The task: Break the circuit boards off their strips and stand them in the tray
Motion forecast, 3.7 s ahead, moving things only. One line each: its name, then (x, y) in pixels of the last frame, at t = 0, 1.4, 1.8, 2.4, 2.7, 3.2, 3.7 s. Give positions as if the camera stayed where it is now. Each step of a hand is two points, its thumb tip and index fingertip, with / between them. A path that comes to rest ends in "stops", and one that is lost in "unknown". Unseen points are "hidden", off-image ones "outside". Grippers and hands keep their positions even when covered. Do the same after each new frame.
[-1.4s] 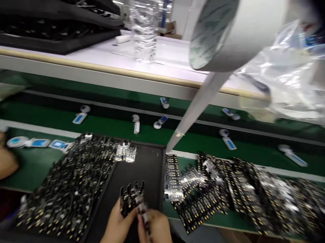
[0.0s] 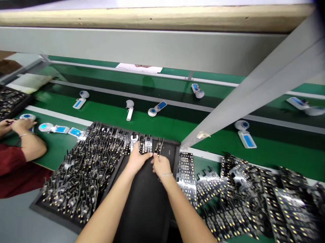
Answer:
black circuit board strip: (227, 220) hidden (143, 211) (155, 205) (155, 198) (153, 183) (158, 149)

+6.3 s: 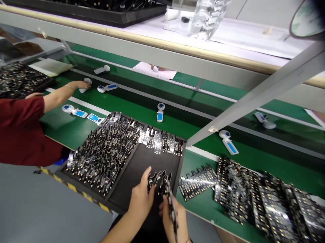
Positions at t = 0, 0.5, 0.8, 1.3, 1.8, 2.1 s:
black circuit board strip: (165, 191) (163, 182) (157, 171) (152, 169) (150, 146) (156, 143)
left hand: (153, 185)/(147, 166) (153, 184)/(153, 168) (153, 180)/(148, 159) (149, 167)/(144, 154) (144, 140)/(138, 133) (151, 152)/(150, 144)
right hand: (160, 197)/(158, 204) (147, 193)/(150, 211) (164, 180)/(159, 188) (157, 180)/(153, 185) (159, 156)/(158, 161) (194, 184)/(201, 185)

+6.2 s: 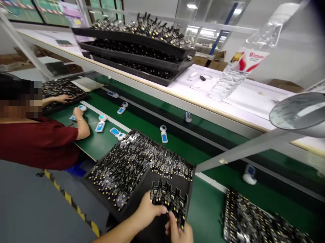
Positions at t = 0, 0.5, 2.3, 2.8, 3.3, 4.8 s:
black circuit board strip: (169, 199) (185, 173) (189, 176) (189, 176) (189, 176) hidden
left hand: (167, 211)/(163, 200) (173, 173)/(169, 169) unknown

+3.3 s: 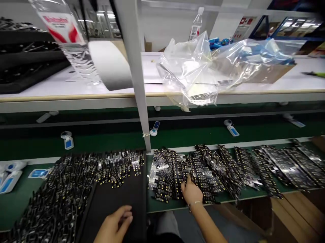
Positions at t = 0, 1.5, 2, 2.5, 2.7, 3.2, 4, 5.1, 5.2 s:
black circuit board strip: (188, 177) hidden outside (111, 215) (122, 198) (125, 178) stops
black circuit board strip: hidden hidden hidden hidden hidden hidden (163, 172) (119, 242) (120, 241)

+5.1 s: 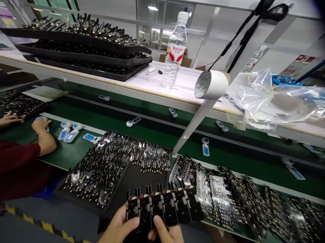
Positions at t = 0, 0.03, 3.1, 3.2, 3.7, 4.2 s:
black circuit board strip: (164, 206) (164, 205) (145, 210) (141, 209) (135, 188) (137, 162)
left hand: (139, 215)/(142, 201) (140, 218)/(143, 201) (136, 220)/(140, 200) (138, 220)/(141, 201) (138, 196)/(133, 181) (136, 162)/(129, 154)
right hand: (156, 213)/(152, 227) (156, 213)/(152, 227) (138, 222)/(139, 228) (133, 229)/(136, 230) (142, 198)/(140, 210) (157, 182)/(157, 187)

